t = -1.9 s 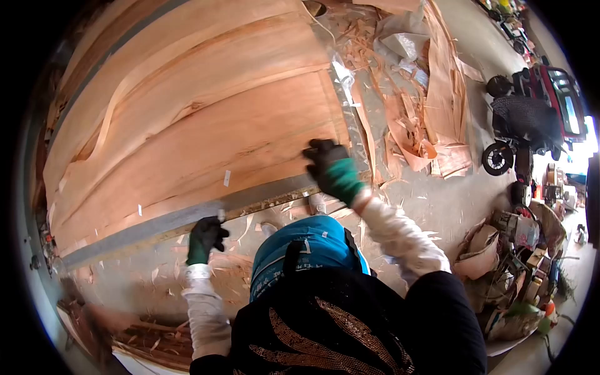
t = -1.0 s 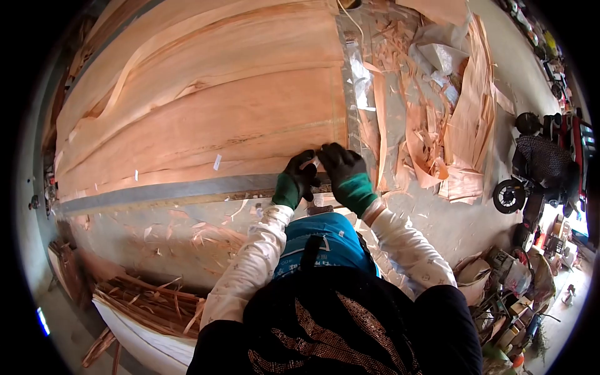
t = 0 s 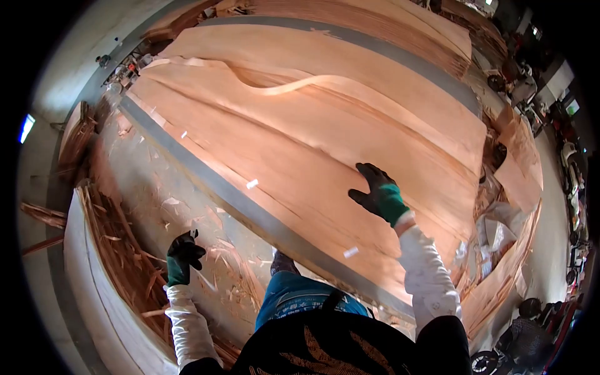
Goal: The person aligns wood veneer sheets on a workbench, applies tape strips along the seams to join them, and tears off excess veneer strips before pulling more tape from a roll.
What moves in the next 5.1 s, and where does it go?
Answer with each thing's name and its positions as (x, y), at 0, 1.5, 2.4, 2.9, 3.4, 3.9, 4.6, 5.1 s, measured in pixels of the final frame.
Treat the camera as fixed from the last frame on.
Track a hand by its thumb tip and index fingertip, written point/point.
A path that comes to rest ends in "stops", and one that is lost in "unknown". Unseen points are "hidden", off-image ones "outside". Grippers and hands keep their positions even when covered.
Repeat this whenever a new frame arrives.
long narrow veneer strip: (272, 91) (272, 91) (272, 91) (272, 91) (272, 89) (240, 150) (217, 179) (263, 202)
wide veneer sheet: (291, 117) (276, 109) (239, 107) (209, 127) (274, 163) stops
white perforated tape strip: (194, 233) (235, 219) stops
left hand: (190, 243)/(194, 236) (268, 100)/(273, 90) (254, 120)/(258, 108) (226, 137)/(230, 135) (295, 80)/(293, 63) (221, 121)/(228, 121) (180, 171)/(179, 168) (228, 175)/(228, 171)
right hand: (356, 190)/(363, 166) (303, 102)/(317, 93) (287, 118)/(300, 110) (258, 143)/(263, 141) (251, 171)/(256, 165) (336, 114)/(323, 109) (395, 214)/(397, 212) (410, 301)/(417, 307)

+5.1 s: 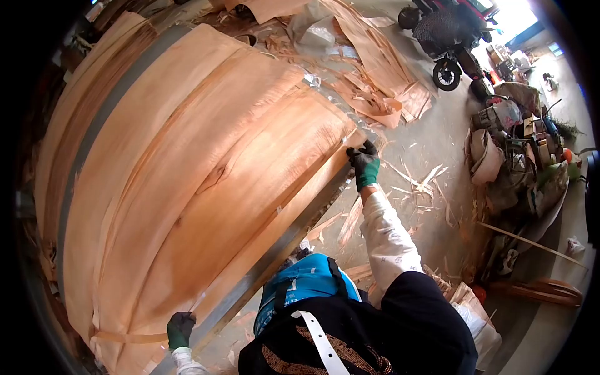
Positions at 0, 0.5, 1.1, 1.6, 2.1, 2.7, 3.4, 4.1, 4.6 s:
long narrow veneer strip: (220, 286) (221, 287) (208, 300) (211, 295) (174, 333) (173, 350) (168, 346) (148, 358) (158, 374)
left hand: (192, 317)/(189, 316) (198, 310)/(194, 312) (195, 313)/(195, 312) (196, 301)/(192, 305) (181, 345)/(169, 332) (159, 365)/(159, 365) (158, 350)/(156, 351) (136, 370)/(135, 369) outside
right hand: (349, 149)/(358, 141) (348, 141)/(358, 131) (339, 142)/(358, 125) (362, 133)/(377, 125) (220, 281)/(222, 279) (223, 276)/(226, 276) (186, 322)/(186, 321) (169, 340)/(173, 339) (166, 342)/(169, 342)

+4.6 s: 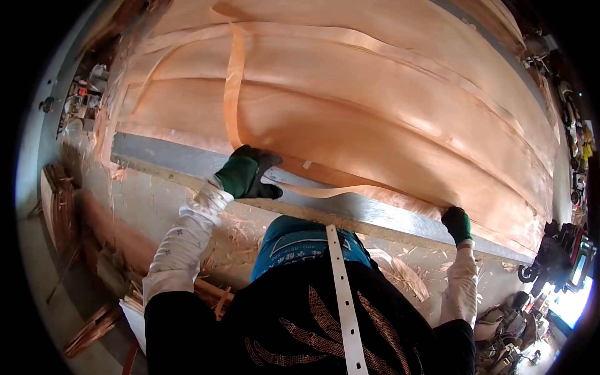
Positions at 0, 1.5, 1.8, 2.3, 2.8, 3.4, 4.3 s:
long narrow veneer strip: (286, 187) (200, 108) (235, 113) (251, 115) (160, 134) (173, 134) (308, 162)
white perforated tape strip: (344, 300) (344, 300) (344, 300) (344, 300) (344, 300) (344, 300) (266, 294)
left hand: (276, 186)/(278, 161) (226, 127)/(233, 118) (163, 84)/(164, 80) (218, 35)/(230, 16) (114, 120)/(117, 117) (136, 127)/(126, 113) (60, 202)/(61, 189)
right hand: (446, 211)/(448, 216) (332, 174)/(336, 176) (330, 172)/(337, 177) (336, 174)/(339, 176) (332, 168)/(338, 174) (337, 174)/(344, 174) (164, 123)/(158, 120)

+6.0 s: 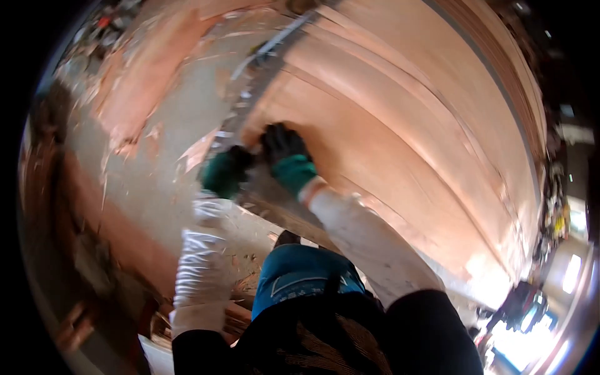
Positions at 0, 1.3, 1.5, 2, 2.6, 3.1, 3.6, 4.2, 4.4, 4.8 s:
white perforated tape strip: hidden hidden hidden (380, 278) (436, 247) hidden hidden (465, 269) (466, 269) (471, 267)
left hand: (245, 159)/(247, 153) (385, 235)/(384, 223) (352, 213)/(344, 213) (410, 293)/(405, 289) (457, 273)/(457, 262) (444, 263)/(438, 265) (442, 313)/(439, 314) (481, 288)/(480, 282) (481, 289)/(480, 282) (481, 283)/(475, 282)
right hand: (268, 152)/(264, 136) (386, 226)/(390, 212) (379, 216)/(385, 201) (465, 276)/(470, 270) (465, 270)/(466, 266) (452, 270)/(453, 262) (484, 293)/(486, 291) (485, 287)/(486, 286) (486, 294)/(489, 288) (479, 290)/(480, 285)

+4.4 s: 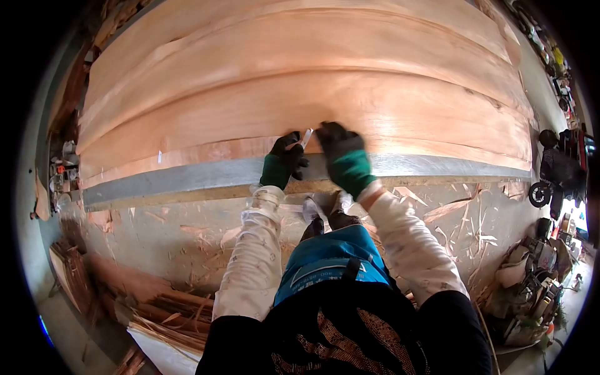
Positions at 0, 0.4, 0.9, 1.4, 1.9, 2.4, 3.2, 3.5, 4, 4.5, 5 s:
white perforated tape strip: (307, 138) (241, 133) (416, 193) (454, 144) (427, 135) (471, 206) (507, 157) (513, 161) (522, 169) hidden hidden
left hand: (301, 146)/(298, 137) (238, 141)/(237, 147) (416, 204)/(413, 202) (453, 150)/(447, 144) (425, 133)/(420, 140) (472, 210)/(467, 206) (508, 157)/(505, 158) (504, 159)/(502, 153) (523, 171)/(521, 168) (523, 159)/(520, 160) (497, 209)/(492, 208)
right hand: (328, 148)/(320, 131) (314, 151)/(311, 141) (469, 152)/(469, 142) (468, 144)/(466, 137) (447, 154)/(447, 143) (523, 164)/(523, 156) (518, 163)/(516, 155) (509, 163)/(509, 157) (534, 162)/(533, 158) stops

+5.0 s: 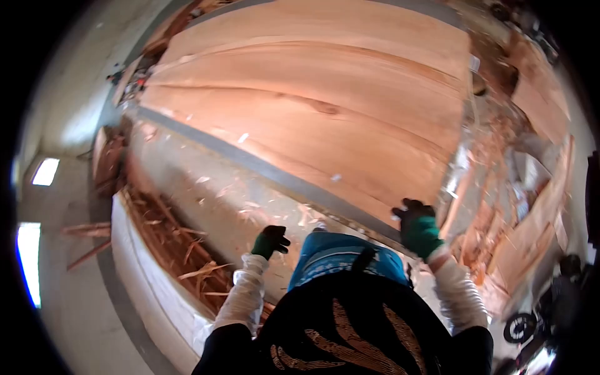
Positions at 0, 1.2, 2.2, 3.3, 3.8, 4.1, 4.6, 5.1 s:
long narrow veneer strip: (272, 39) (272, 39) (272, 39) (270, 48) (278, 42) (247, 71) (192, 131) (218, 140)
wide veneer sheet: (272, 68) (244, 83) (223, 108) stops
left hand: (281, 228)/(285, 229) (219, 86)/(220, 77) (221, 128)/(223, 128) (271, 37)/(272, 33) (265, 27)/(266, 28) (215, 55)/(220, 54) (177, 132)/(179, 133) (196, 129)/(197, 128)
right hand: (402, 220)/(401, 209) (278, 89)/(285, 76) (247, 119)/(257, 108) (257, 137)/(261, 128) (257, 136)/(263, 128) (245, 110)/(254, 110) (273, 82)/(274, 79) (342, 183)/(349, 186)

